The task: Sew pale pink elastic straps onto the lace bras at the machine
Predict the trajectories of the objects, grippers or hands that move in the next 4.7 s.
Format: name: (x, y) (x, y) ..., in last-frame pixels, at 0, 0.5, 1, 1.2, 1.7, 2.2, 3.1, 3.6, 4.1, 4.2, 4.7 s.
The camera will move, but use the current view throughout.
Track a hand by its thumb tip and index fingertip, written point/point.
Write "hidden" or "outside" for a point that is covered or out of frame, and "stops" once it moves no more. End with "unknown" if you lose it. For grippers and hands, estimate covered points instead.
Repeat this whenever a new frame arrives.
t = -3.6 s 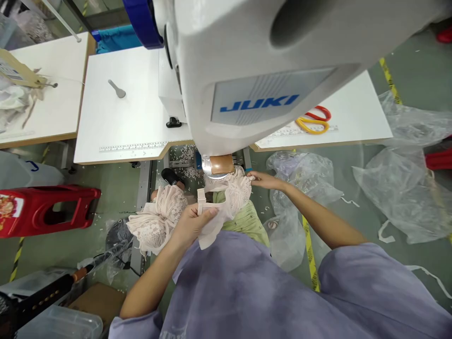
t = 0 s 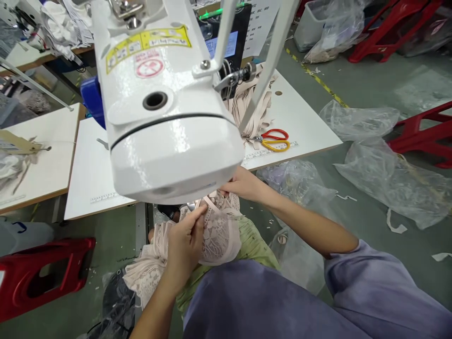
pale pink lace bra: (219, 234) (219, 237) (216, 228) (216, 229) (216, 229) (219, 221) (215, 211) (224, 209) (225, 209) (227, 209) (217, 210)
pale pink elastic strap: (210, 203) (217, 210) hidden hidden hidden hidden hidden hidden hidden hidden hidden
left hand: (200, 218)/(205, 205) (202, 218)/(207, 207) (200, 207)/(206, 202) (201, 207)/(206, 205) (201, 207)/(205, 200) (197, 211)/(202, 205) (197, 218)/(191, 204) (218, 217)/(209, 197) (217, 213)/(210, 193) (217, 213)/(211, 194) (196, 208)/(185, 195)

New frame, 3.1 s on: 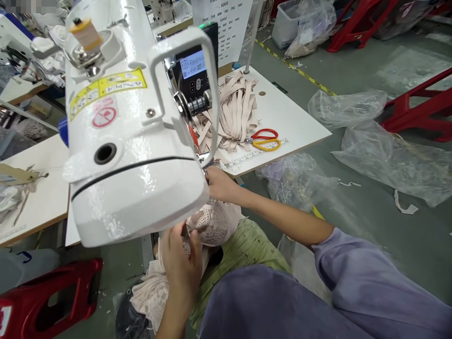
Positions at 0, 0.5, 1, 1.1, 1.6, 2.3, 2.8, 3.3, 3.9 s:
pale pink lace bra: (212, 223) (220, 220) (222, 220) (223, 219) (214, 221) (207, 217) (209, 217) (203, 255) (189, 255)
pale pink elastic strap: hidden hidden hidden hidden hidden hidden hidden (149, 243) (179, 243)
left hand: (195, 233)/(188, 218) (216, 228)/(204, 209) (214, 224)/(205, 206) (214, 224)/(206, 206) (193, 222)/(182, 209) (203, 219)/(181, 214) (201, 220)/(176, 210) unknown

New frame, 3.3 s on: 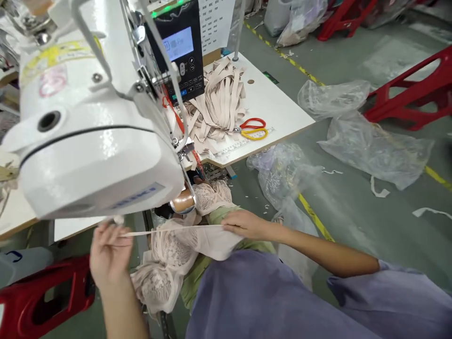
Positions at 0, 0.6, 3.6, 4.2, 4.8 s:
pale pink lace bra: (192, 241) (178, 242) (194, 228) (192, 231) (190, 220)
pale pink elastic strap: (138, 234) (168, 231) hidden (197, 224) (204, 225)
right hand: (223, 230)/(221, 233) (219, 213)/(218, 213) (217, 218)/(212, 217) (200, 228)/(195, 228) (208, 228)/(210, 233)

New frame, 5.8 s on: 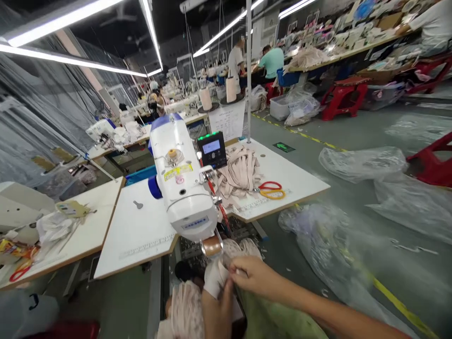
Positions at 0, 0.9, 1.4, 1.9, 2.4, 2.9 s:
pale pink lace bra: (218, 275) (224, 267) (223, 268) (222, 271) (205, 254) (209, 253)
pale pink elastic strap: (234, 270) (241, 272) (242, 270) (241, 268) (219, 240) (223, 240)
left hand: (230, 274)/(225, 258) (234, 278)/(235, 274) (234, 277)/(233, 287) (227, 271)/(228, 276) (216, 293)/(195, 254) (219, 276)/(216, 255)
right hand: (235, 277)/(233, 280) (242, 279)/(235, 271) (236, 279)/(238, 282) (238, 274)/(237, 276) (222, 247)/(222, 250) (222, 244)/(219, 244)

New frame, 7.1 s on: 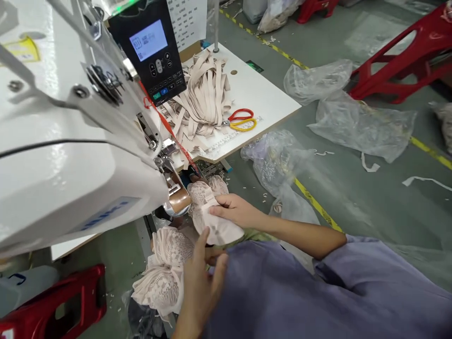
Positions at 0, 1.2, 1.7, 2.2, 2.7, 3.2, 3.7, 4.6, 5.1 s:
pale pink lace bra: (210, 213) hidden hidden hidden (198, 206) (195, 210) (194, 212) (211, 205) (220, 200)
pale pink elastic strap: hidden hidden hidden hidden (187, 219) (186, 224) (181, 225) (192, 195) (198, 178)
scissors with red and yellow handles: (237, 121) (237, 121) (235, 111) (243, 192) (222, 221) (233, 226) (218, 226) (241, 115) (241, 115)
right hand: (207, 211)/(216, 218) (197, 225)/(196, 224) (243, 113)/(241, 113) (249, 198)/(243, 182) (224, 230)/(215, 219) (232, 234)/(223, 220) (217, 235)/(208, 222) (221, 164)/(221, 157) (208, 191)/(216, 194)

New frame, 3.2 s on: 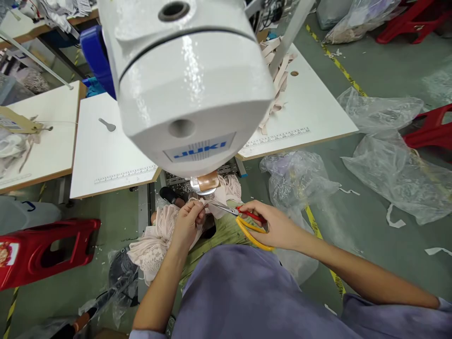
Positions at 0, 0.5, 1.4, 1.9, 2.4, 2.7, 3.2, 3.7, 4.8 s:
pale pink lace bra: (218, 193) (217, 194) (235, 193) (246, 192) (199, 204) (199, 192) (201, 193) (203, 191) (201, 189)
pale pink elastic strap: (205, 202) (199, 202) (219, 178) (231, 164) (226, 165) (215, 181) hidden hidden hidden
scissors with red and yellow handles: (244, 221) (228, 217) (294, 114) stops
right hand: (246, 227)/(240, 212) (230, 223)/(224, 209) (263, 155)/(266, 148) (236, 179)/(243, 184) (221, 182)/(219, 183) (211, 159)/(208, 158) unknown

